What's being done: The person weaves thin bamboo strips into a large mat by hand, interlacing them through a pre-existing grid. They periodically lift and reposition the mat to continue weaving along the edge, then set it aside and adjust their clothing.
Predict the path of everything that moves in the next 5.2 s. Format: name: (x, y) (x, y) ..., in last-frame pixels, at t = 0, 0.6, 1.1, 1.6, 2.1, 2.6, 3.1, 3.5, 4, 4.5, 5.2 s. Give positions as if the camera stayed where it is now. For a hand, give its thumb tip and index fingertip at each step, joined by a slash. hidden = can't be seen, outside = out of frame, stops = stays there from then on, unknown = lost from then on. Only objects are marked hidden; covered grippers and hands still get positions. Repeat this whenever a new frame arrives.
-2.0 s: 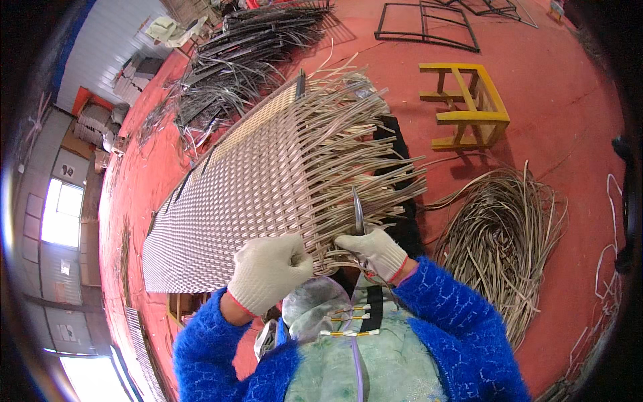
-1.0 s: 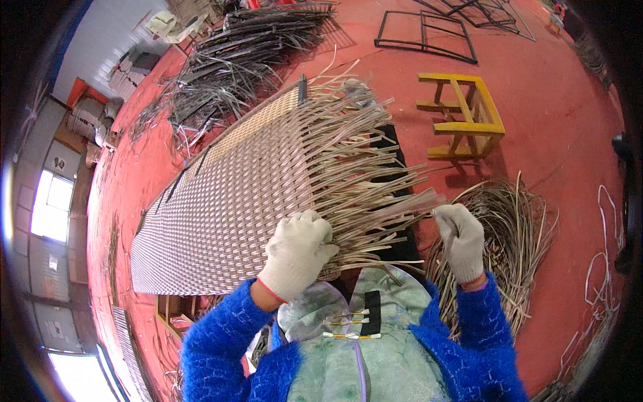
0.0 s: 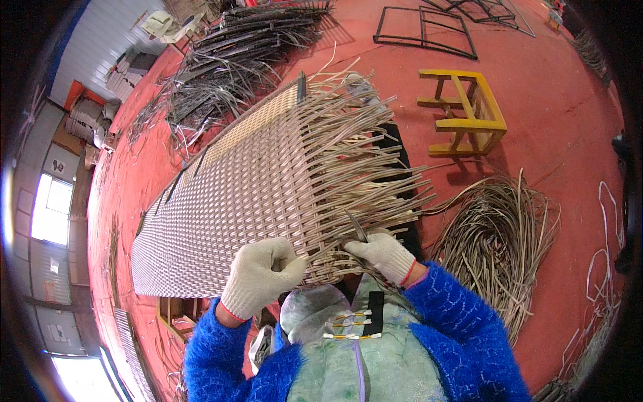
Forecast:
metal weaving tool: (359, 230) (355, 232) (357, 230) (359, 227) (361, 224) (358, 226) (361, 222) (356, 230) (349, 243) (360, 223) (415, 209)
left hand: (301, 262)/(290, 269) (307, 259)/(297, 263) (328, 234)/(325, 227) (318, 240)/(315, 234) (293, 247)/(283, 256) (313, 248)/(300, 255) (326, 235)/(316, 236) (335, 230)/(329, 222) (284, 224)/(283, 219) (297, 238)/(285, 246) (329, 219)/(323, 214)
right hand: (342, 243)/(349, 260) (347, 256)/(339, 249) (416, 231)/(416, 232) (377, 244)/(372, 237) (348, 231)/(351, 238) (344, 236)/(354, 243) (346, 237)/(349, 232) (436, 218)/(433, 215) (353, 235)/(344, 223) (343, 227)/(348, 223) (397, 219)/(401, 219)

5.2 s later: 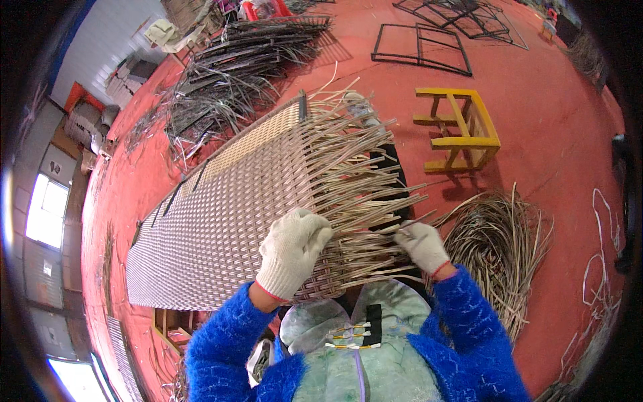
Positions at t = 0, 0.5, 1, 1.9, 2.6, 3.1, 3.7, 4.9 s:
metal weaving tool: (412, 225) (379, 255) hidden hidden hidden hidden hidden (418, 238)
left hand: (331, 236)/(325, 231) (304, 218)/(308, 214) (303, 245)/(295, 252) (336, 226)/(332, 217) (333, 229)/(330, 221) (300, 234)/(294, 240) (313, 225)/(305, 228) (303, 228)/(302, 232)
right hand: (395, 235)/(398, 235) (370, 238)/(365, 230) (339, 237)/(340, 232) (428, 204)/(427, 200) (371, 218)/(369, 211) (342, 228)/(347, 226) (340, 225)/(346, 233) (342, 212)/(348, 216)

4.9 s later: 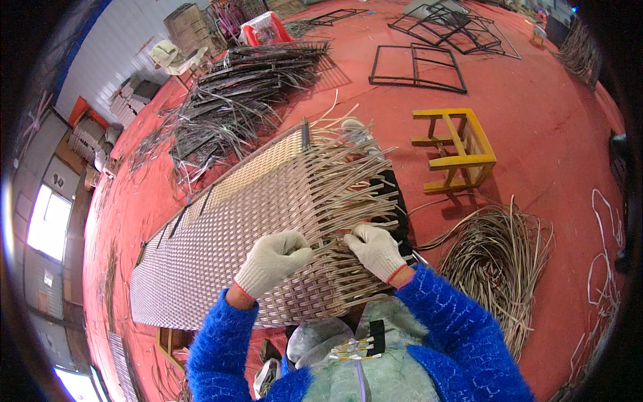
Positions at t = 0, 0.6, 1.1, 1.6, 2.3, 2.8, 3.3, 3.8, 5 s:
left hand: (309, 252)/(308, 256) (327, 241)/(318, 242) (340, 235)/(334, 228) (300, 238)/(304, 244) (307, 237)/(302, 240) (331, 225)/(328, 220) (299, 215)/(301, 219) (320, 227)/(314, 230) (294, 228)/(291, 230)
right hand: (345, 236)/(351, 239) (350, 244)/(359, 240) (417, 206)/(421, 200) (350, 239)/(351, 233) (341, 235)/(350, 238) (401, 222)/(403, 222) (341, 228)/(343, 227) (339, 229)/(342, 227) (343, 223)/(350, 225)

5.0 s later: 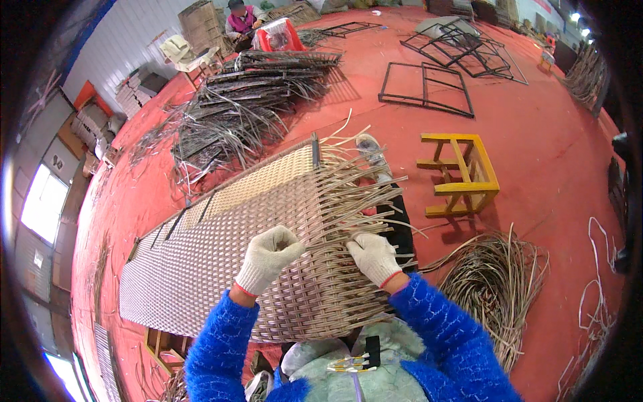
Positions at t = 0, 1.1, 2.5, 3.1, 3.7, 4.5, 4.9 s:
left hand: (300, 247)/(297, 249) (340, 235)/(338, 230) (310, 229)/(300, 237) (342, 228)/(341, 221) (295, 203)/(303, 206) (331, 216)/(326, 214) (334, 212)/(333, 207)
right hand: (347, 244)/(354, 246) (409, 225)/(407, 226) (341, 241)/(346, 239) (421, 217)/(421, 216) (358, 223)/(354, 218) (357, 229)/(356, 227) (411, 193)/(410, 188)

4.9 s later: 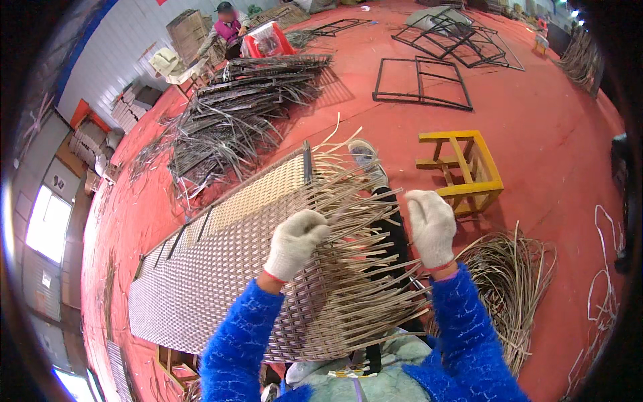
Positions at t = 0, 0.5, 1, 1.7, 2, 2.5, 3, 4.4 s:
left hand: (328, 231)/(326, 226) (305, 240)/(298, 246) (323, 239)/(313, 241) (291, 215)/(293, 216) (293, 229)/(289, 240) (302, 234)/(293, 236) (324, 233)/(316, 234) (297, 228)/(291, 237)
right hand: (408, 206)/(407, 200) (339, 242)/(340, 242) (339, 245)/(340, 245) (363, 228)/(353, 219) (393, 215)/(385, 186) (334, 232)/(342, 236) (328, 237)/(333, 243) (334, 232)/(342, 233)

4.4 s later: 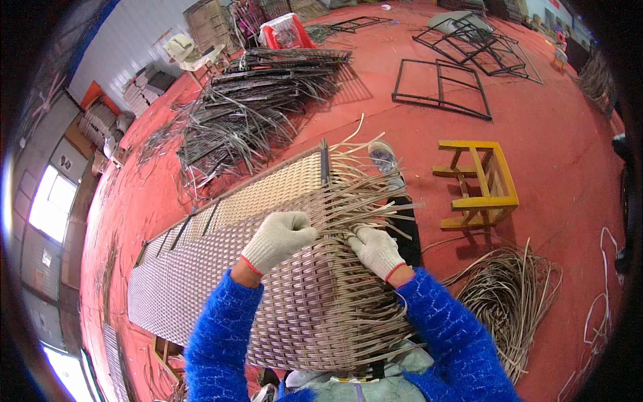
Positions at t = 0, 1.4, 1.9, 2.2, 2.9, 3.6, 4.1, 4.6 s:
left hand: (312, 233)/(305, 241) (287, 207)/(288, 213) (306, 232)/(298, 238) (314, 229)/(306, 231) (325, 199)/(320, 205) (320, 211)/(313, 221) (325, 222)/(315, 225) (334, 209)/(329, 202)
right hand: (348, 238)/(356, 239) (391, 208)/(394, 185) (349, 231)/(347, 226) (350, 229)/(359, 232) (408, 214)/(404, 217) (375, 208)/(366, 219) (346, 231)/(351, 233) (388, 228)/(389, 232)

